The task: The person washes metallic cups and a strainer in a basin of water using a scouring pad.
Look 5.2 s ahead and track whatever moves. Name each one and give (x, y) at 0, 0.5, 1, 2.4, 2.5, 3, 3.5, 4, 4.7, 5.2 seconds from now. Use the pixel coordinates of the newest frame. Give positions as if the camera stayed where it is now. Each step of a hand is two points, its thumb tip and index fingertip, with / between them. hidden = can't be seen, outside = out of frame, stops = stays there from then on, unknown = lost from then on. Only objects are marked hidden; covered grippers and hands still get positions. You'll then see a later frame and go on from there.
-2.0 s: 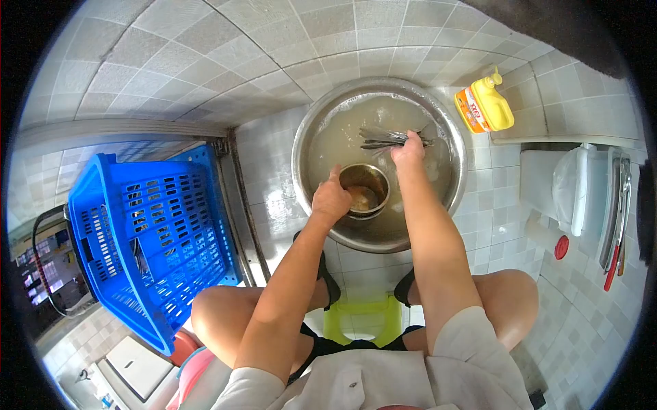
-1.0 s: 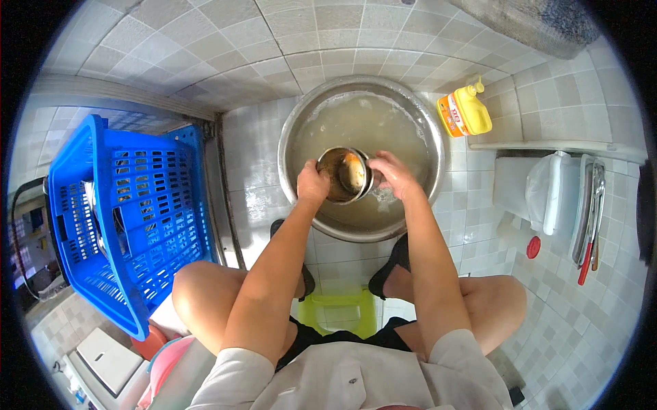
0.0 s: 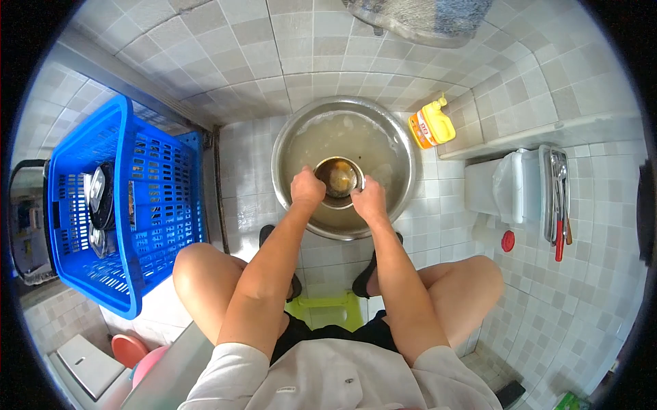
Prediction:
stained steel cup: (338, 180) (357, 171) (402, 155) (370, 180) (370, 180) (364, 189) (370, 179) (371, 181) (365, 182) (356, 186)
shiny steel cup: (338, 202) (345, 199) (350, 194) (310, 157) (311, 156) (314, 159) (315, 156) (308, 164) stops
left hand: (314, 180)/(311, 175) (337, 164)/(326, 163) (327, 196)/(316, 194) (306, 180)/(300, 177) (306, 180)/(300, 176) (307, 181)/(296, 179) (308, 171)/(301, 174) (305, 175)/(299, 179) (317, 183)/(316, 186) (333, 200)/(335, 190)
right hand: (358, 188)/(362, 183) (377, 179)/(375, 178) (411, 174)/(409, 172) (382, 195)/(393, 176) (382, 195)/(393, 176) (378, 198)/(388, 183) (380, 192)/(377, 193) (383, 192)/(380, 192) (377, 192)/(375, 193) (370, 196)/(367, 195)

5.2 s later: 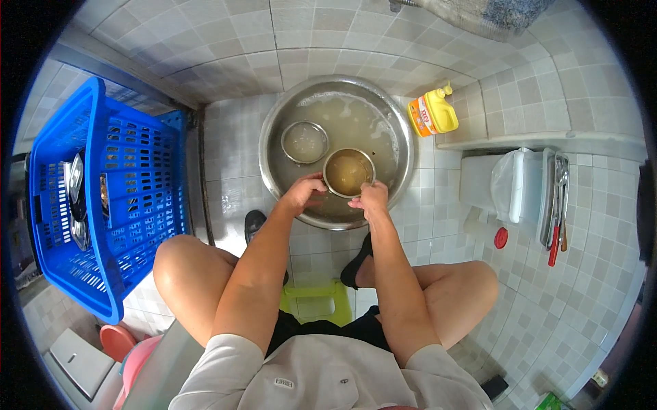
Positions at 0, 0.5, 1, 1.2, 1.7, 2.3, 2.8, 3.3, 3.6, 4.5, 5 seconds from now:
stained steel cup: (349, 172) (342, 174) (340, 178) (337, 176) (328, 174) (323, 178) (322, 179) (332, 180) (334, 184) (340, 186) (330, 181)
steel wool scouring pad: hidden hidden hidden hidden hidden hidden hidden (369, 166) (346, 178) hidden hidden
left hand: (325, 187)/(327, 176) (326, 189)/(330, 181) (326, 188)/(326, 191) (323, 184)/(323, 189) (309, 177)/(307, 184) (305, 181)/(301, 189) (304, 181)/(298, 186) (311, 179)/(306, 180) (316, 182)/(311, 181) (318, 182)/(317, 177) (309, 177)/(308, 170)
right hand: (363, 184)/(360, 182) (361, 181)/(368, 169) (358, 182)/(358, 173) (361, 182)/(356, 180) (339, 202)/(344, 191) (367, 156)/(370, 145) (371, 167)/(375, 158) (382, 168)/(379, 171) (363, 188)/(363, 185) (327, 213)/(328, 206) (319, 220)/(322, 196)

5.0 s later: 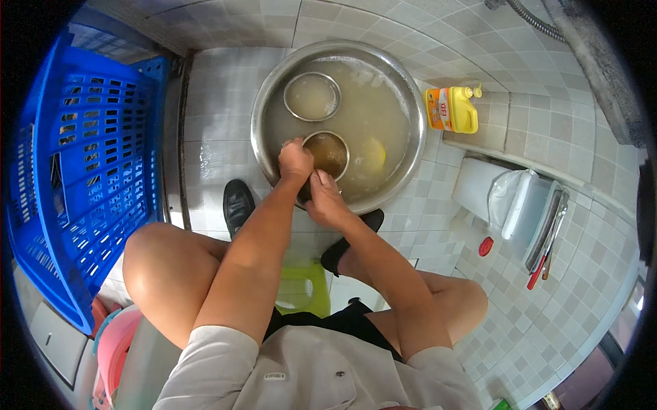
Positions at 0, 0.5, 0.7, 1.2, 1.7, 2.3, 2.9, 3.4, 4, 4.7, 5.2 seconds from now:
steel wool scouring pad: hidden hidden hidden hidden hidden hidden hidden hidden (336, 153) (334, 156) (328, 167)
right hand: (308, 200)/(314, 172) (304, 197)/(313, 173) (337, 182)/(338, 177) (326, 177)/(326, 175) (326, 188)/(324, 179) (323, 180)/(322, 175) (312, 184)/(312, 170) (326, 183)/(323, 170) (339, 176)/(339, 168) (341, 176)/(338, 168) (331, 184)/(331, 182)

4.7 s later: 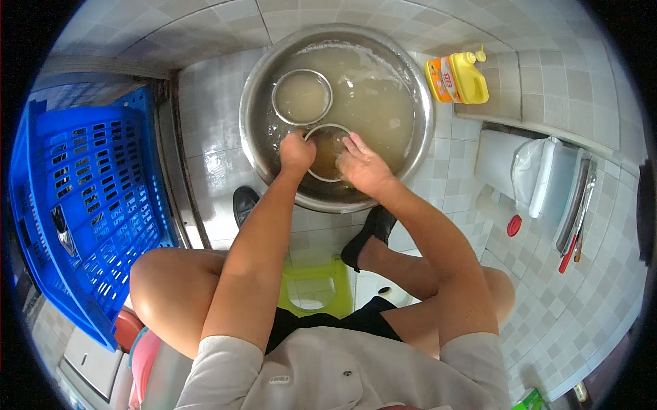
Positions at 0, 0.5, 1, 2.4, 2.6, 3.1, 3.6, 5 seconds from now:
stained steel cup: (328, 153) (327, 157) (333, 143) (334, 162) (337, 161) (337, 158) (341, 157) (347, 156)
steel wool scouring pad: (338, 149) (333, 161) hidden hidden (341, 164) (338, 162) hidden hidden
left hand: (308, 142)/(306, 136) (303, 148)/(301, 142) (306, 152)/(301, 149) (311, 148)/(314, 140) (312, 150)/(315, 141) stops
right hand: (348, 169)/(344, 160) (337, 178)/(338, 176) (327, 175)/(325, 171) (332, 198)/(343, 171) (321, 200)/(338, 183) (309, 195)/(320, 179) (317, 196)/(329, 183) (315, 183)/(320, 176)

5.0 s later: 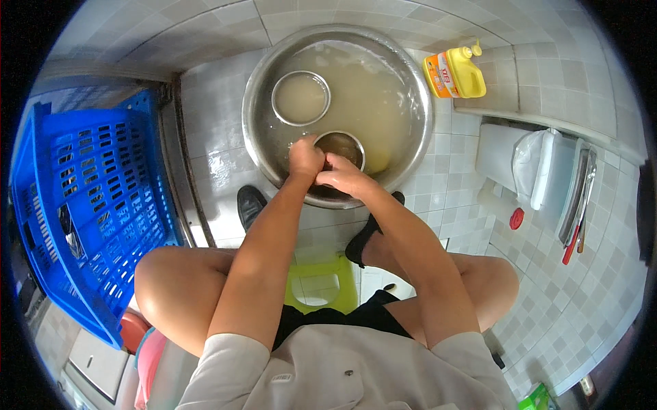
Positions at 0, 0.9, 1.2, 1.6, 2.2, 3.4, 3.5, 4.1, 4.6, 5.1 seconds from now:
stained steel cup: (340, 154) (333, 163) (337, 159) (330, 162) (332, 156) (338, 157) (338, 157) (338, 159) (333, 160) (339, 164)
left hand: (309, 149)/(312, 139) (309, 148)/(313, 140) (313, 156)/(314, 148) (307, 152)/(309, 145) (309, 154)/(305, 151) (315, 151)/(318, 138) stops
right hand: (310, 182)/(314, 175) (339, 190)/(339, 182) (339, 187)/(340, 185) (341, 187)/(341, 182) (329, 188)/(329, 187) (316, 191)/(320, 186) (302, 191)/(308, 182) (310, 195)/(314, 186) (310, 199)/(321, 180) (347, 198)/(344, 174)

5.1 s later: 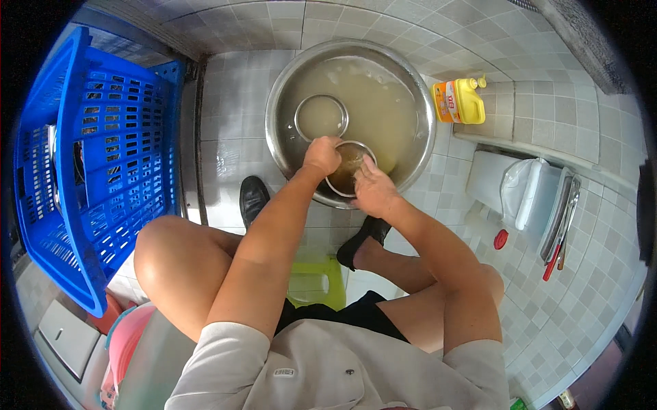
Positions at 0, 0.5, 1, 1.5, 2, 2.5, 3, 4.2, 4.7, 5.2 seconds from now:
stained steel cup: (350, 168) (345, 168) (354, 172) (342, 163) (365, 160) (490, 177) (432, 271) (396, 317) (480, 272) (549, 251)
steel wool scouring pad: (356, 167) (346, 167) (345, 154) hidden hidden hidden hidden hidden hidden hidden
left hand: (329, 151)/(336, 144) (328, 155)/(336, 144) (334, 156)/(337, 147) (326, 148)/(327, 142) (341, 148)/(348, 138) (460, 151)/(460, 137) (346, 152)/(345, 144) (307, 187)/(307, 181) (321, 189)/(322, 180) (334, 179)/(337, 174)
right hand: (352, 201)/(352, 179) (346, 199)/(348, 190) (351, 141)/(340, 140) (329, 194)/(341, 192) (365, 195)/(372, 191) (473, 219)/(479, 218) (415, 289)/(418, 291) (398, 311)/(403, 315) (477, 274)/(482, 277) (541, 265)/(541, 263)

